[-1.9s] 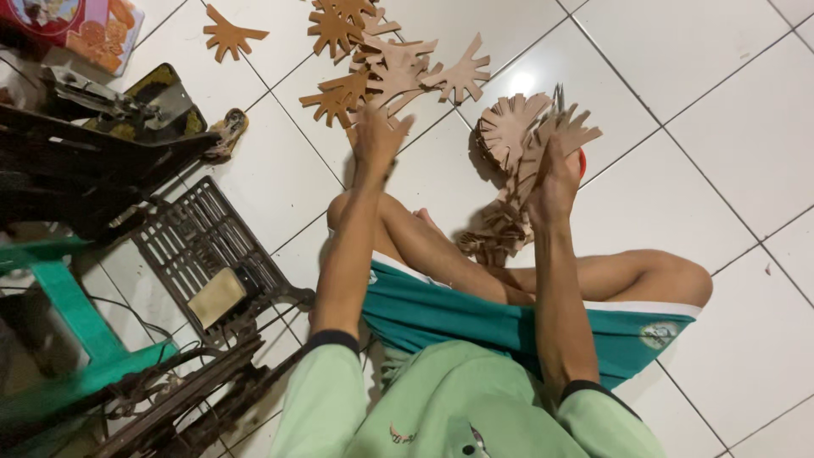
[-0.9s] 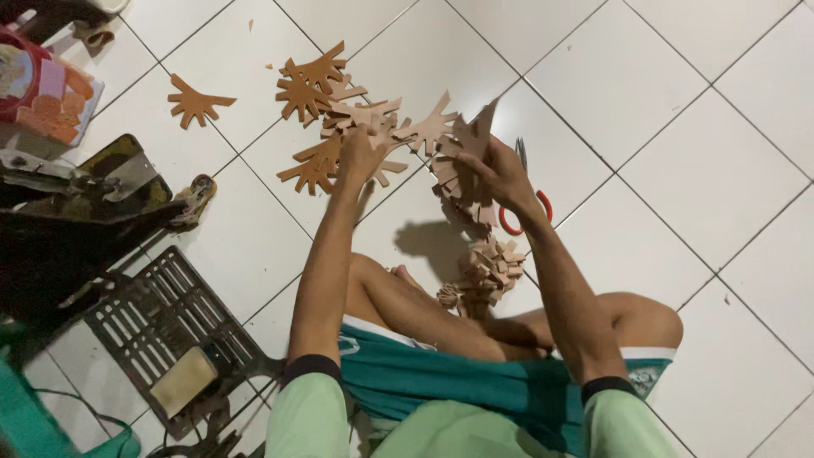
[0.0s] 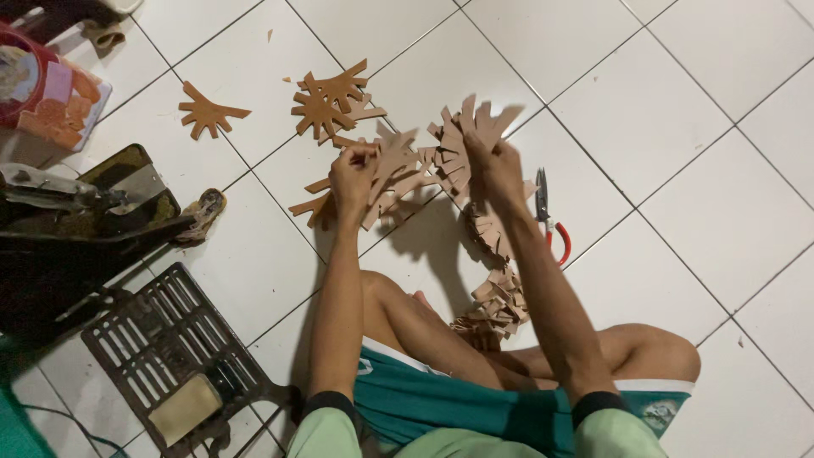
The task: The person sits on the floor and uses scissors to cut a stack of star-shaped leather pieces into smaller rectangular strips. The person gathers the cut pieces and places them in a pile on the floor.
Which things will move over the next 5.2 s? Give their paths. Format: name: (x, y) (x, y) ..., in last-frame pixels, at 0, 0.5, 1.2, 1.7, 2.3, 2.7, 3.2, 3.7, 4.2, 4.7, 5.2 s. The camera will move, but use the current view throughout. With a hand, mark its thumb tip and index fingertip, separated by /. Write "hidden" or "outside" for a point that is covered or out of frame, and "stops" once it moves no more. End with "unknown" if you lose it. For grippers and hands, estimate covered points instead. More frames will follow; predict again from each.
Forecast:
small bunch of fan-shaped leather pieces: (468, 146) (485, 203) (507, 261) (476, 259) (510, 203) hidden hidden hidden hidden hidden hidden
bunch of fan-shaped leather pieces: hidden hidden hidden hidden hidden hidden (406, 187) (509, 186) (501, 194) (493, 233) (488, 255)
pale fan-shaped leather piece: (389, 160) (430, 180) hidden hidden hidden hidden hidden hidden hidden hidden hidden
left hand: (380, 151)/(374, 147) (431, 201)/(430, 188) (464, 233)/(471, 222) (445, 228)/(460, 213) (481, 207)/(470, 196) (412, 183)/(405, 148) (367, 168)/(356, 155) (381, 158)/(395, 158) (460, 216)/(470, 218) (435, 192)/(465, 195) (383, 165)/(358, 145)
right hand: (466, 143)/(466, 142) (467, 211)/(468, 218) (498, 269)/(505, 253) (484, 254)/(476, 243) (484, 217)/(507, 190) (474, 208)/(488, 192) (394, 201)/(390, 175) (491, 215)/(492, 201) (491, 219)/(498, 208) (491, 251)/(498, 231) (491, 249)/(482, 254)

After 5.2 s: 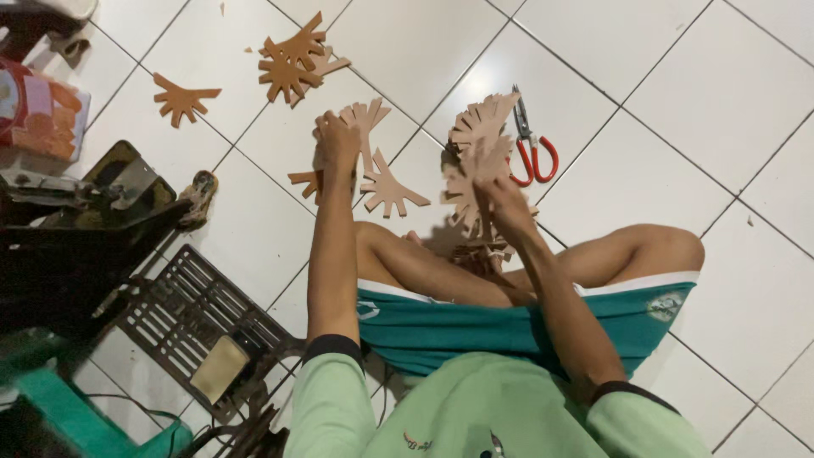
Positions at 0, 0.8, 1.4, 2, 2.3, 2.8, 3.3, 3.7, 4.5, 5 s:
bunch of fan-shaped leather pieces: (476, 184) (426, 121) (422, 173) (423, 198) (423, 206) (467, 177) (434, 189) (428, 142) (520, 212) (506, 219)
brown fan-shaped leather piece: (309, 182) (309, 182) (366, 172) hidden hidden hidden hidden hidden hidden hidden
brown fan-shaped leather piece: (298, 45) (298, 45) (298, 45) (298, 45) (304, 68) (325, 102) stops
brown fan-shaped leather piece: (284, 76) (284, 76) (284, 76) (284, 76) (316, 106) (339, 190) (321, 169) hidden hidden hidden
pale fan-shaped leather piece: (326, 64) (326, 64) (326, 64) (326, 64) (332, 90) (362, 195) (342, 188) stops
pale fan-shaped leather piece: (357, 125) (410, 130) hidden hidden hidden hidden hidden hidden hidden hidden
left hand: (358, 117)/(329, 102) (402, 125)/(408, 118) (379, 148)/(371, 148) (312, 63)/(270, 24) (325, 92)/(306, 72) (349, 145)/(347, 149) (337, 158)/(312, 140) (419, 169)/(423, 153) (213, 113)/(168, 101) (216, 117)/(204, 118)
right hand: (476, 176)/(470, 185) (423, 122)/(423, 126) (422, 153)/(424, 176) (424, 181)/(412, 186) (430, 192)/(419, 195) (474, 161)/(462, 156) (444, 157)/(421, 162) (438, 102)/(405, 109) (541, 186)/(516, 186) (513, 195)/(497, 202)

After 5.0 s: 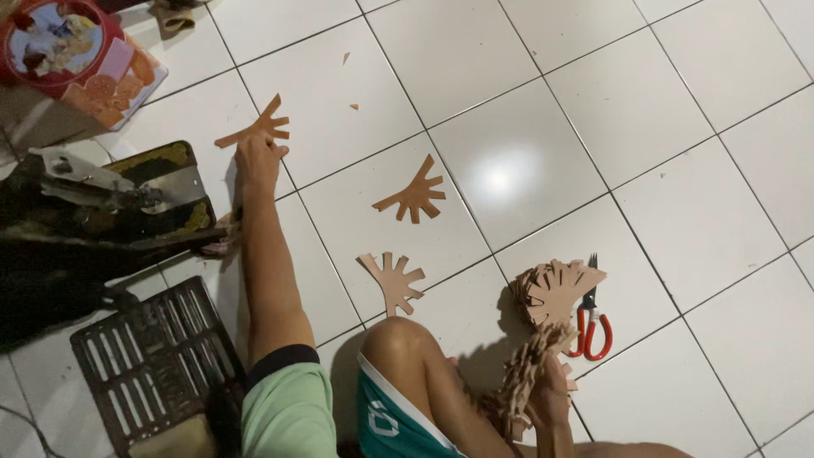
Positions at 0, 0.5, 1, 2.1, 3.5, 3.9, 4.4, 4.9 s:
red-handled scissors: (590, 309) (590, 309) (590, 309) (590, 309) (588, 315) (604, 356) (571, 375) (577, 371)
thick stack of fan-shaped leather pieces: (557, 291) (557, 291) (557, 291) (557, 291) (431, 240) (433, 248) stops
bunch of fan-shaped leather pieces: (534, 371) (525, 269) (551, 329) (470, 295) hidden hidden hidden hidden
brown fan-shaped leather piece: (415, 195) (415, 195) (449, 206) hidden hidden hidden hidden hidden
bundle of notched leather strips: (536, 396) (536, 396) (536, 396) (536, 396) (536, 396) (536, 396) (531, 374) (626, 344)
left hand: (288, 145)/(276, 141) (488, 259)/(483, 253) (448, 207)/(447, 213) (453, 247)/(460, 245) (454, 263)/(433, 241) (507, 361)/(502, 350) (544, 358)/(516, 329) (585, 305)/(592, 284)
right hand: (550, 351)/(529, 349) (528, 264)/(525, 265) (576, 302)/(548, 284) (463, 297)/(490, 276) (573, 340)/(605, 318) (586, 362)/(617, 348) (546, 363)/(556, 357) (547, 359)/(555, 356)

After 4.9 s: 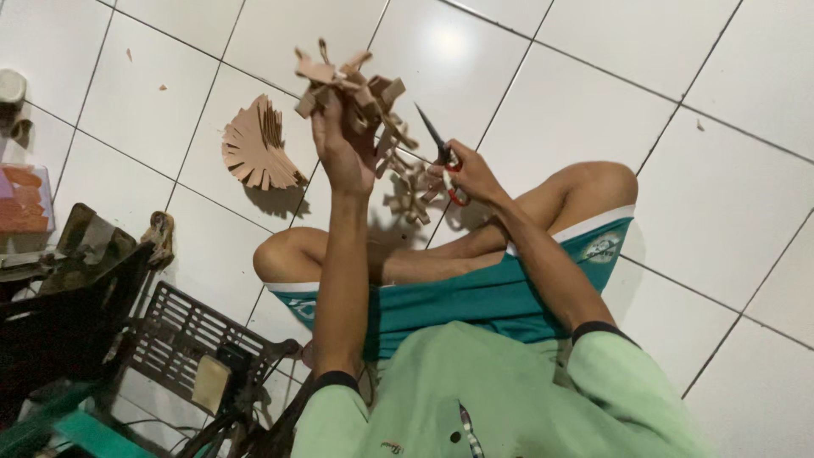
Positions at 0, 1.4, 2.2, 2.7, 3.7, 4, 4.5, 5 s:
red-handled scissors: (446, 156) (465, 169) (483, 171) (458, 200) (478, 154) (491, 131) (496, 195) (510, 177)
bundle of notched leather strips: (356, 102) (321, 213) stops
notched leather strip: hidden (388, 175) (403, 151) (401, 156) (426, 177) (432, 174) (438, 151) (456, 145)
left hand: (335, 98)/(342, 75) (401, 176)/(397, 161) (399, 130)/(405, 130) (393, 144)/(392, 142) (425, 159)/(430, 153) (440, 172)/(437, 159) (432, 127)/(441, 127) (455, 139)/(446, 124)
right hand: (423, 165)/(434, 158) (483, 145)/(430, 177) (468, 179)/(485, 173) (461, 225)/(465, 192) (444, 172)/(461, 157) (467, 135)/(479, 128) (474, 214)/(505, 191) (489, 197)/(518, 182)

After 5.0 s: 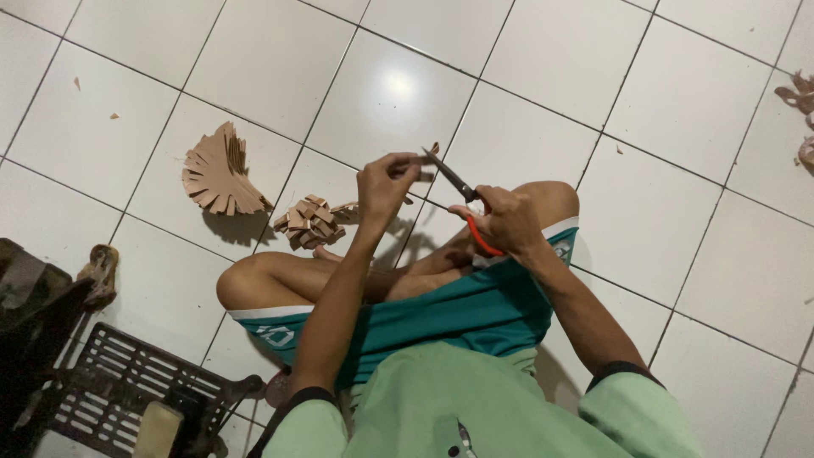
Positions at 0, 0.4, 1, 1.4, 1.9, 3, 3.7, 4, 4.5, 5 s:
red-handled scissors: (468, 196) (468, 193) (466, 191) (467, 192) (463, 189) (470, 197) (461, 209) (447, 204) (468, 191) (465, 192)
bundle of notched leather strips: (310, 221) (310, 221) (310, 221) (310, 221) (310, 221) (417, 199) (416, 202) (405, 215) (420, 211) (407, 207)
notched leather strip: (417, 169) (424, 158) (415, 156) (420, 168) (417, 162) (431, 160) (409, 159) (405, 162) (408, 151) (401, 139)
left hand: (416, 164)/(407, 151) (419, 152)/(416, 141) (409, 140)/(412, 139) (419, 157)/(411, 145) (424, 155)/(406, 134) (409, 139)/(418, 124) (409, 151)/(416, 141) (390, 142)/(398, 136) (418, 154)/(404, 114) (393, 132)/(396, 125)
right hand: (450, 215)/(475, 202) (450, 211)/(478, 191) (448, 210)/(478, 189) (449, 211)/(475, 197) (446, 209)/(473, 191) (452, 210)/(464, 205) (463, 217)/(454, 228) (434, 215)/(442, 217) (449, 213)/(478, 193) (444, 215)/(475, 195)

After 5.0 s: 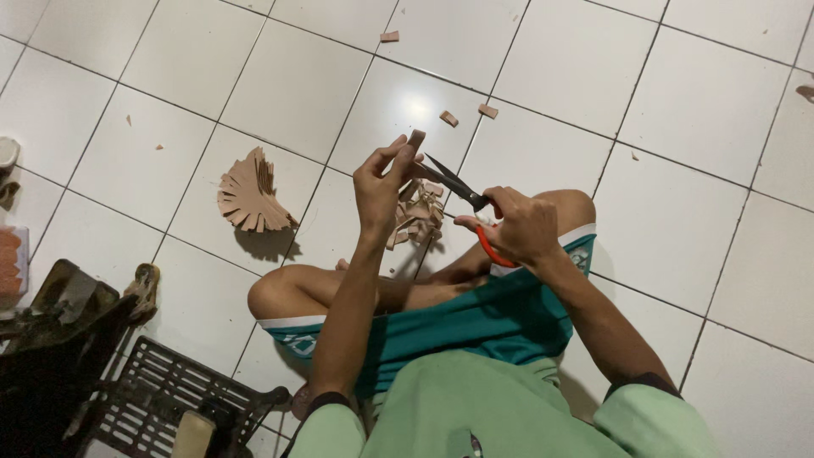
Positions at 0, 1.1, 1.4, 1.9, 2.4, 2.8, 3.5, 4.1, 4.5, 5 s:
red-handled scissors: (478, 202) (479, 206) (483, 209) (477, 200) (462, 206) (468, 211) (473, 214) stops
notched leather strip: (415, 155) (420, 172) (420, 166) (434, 145) (430, 150) (415, 155) (413, 167) (422, 172) (414, 166) (428, 178)
left hand: (406, 148)/(409, 142) (423, 165)/(429, 164) (417, 165)/(422, 165) (416, 130)/(430, 129) (404, 147)/(416, 136) (409, 133)/(416, 117) (399, 145)/(414, 135) (403, 156)/(418, 153) (419, 156)/(417, 135) (420, 178)/(428, 158)
right hand: (458, 226)/(489, 205) (473, 223)/(477, 224) (478, 222)/(482, 227) (459, 219)/(476, 201) (446, 221)/(460, 215) (447, 231)/(476, 214) (452, 237)/(475, 221) (453, 233)/(470, 222) (452, 236)/(480, 214) (473, 222)/(477, 243)

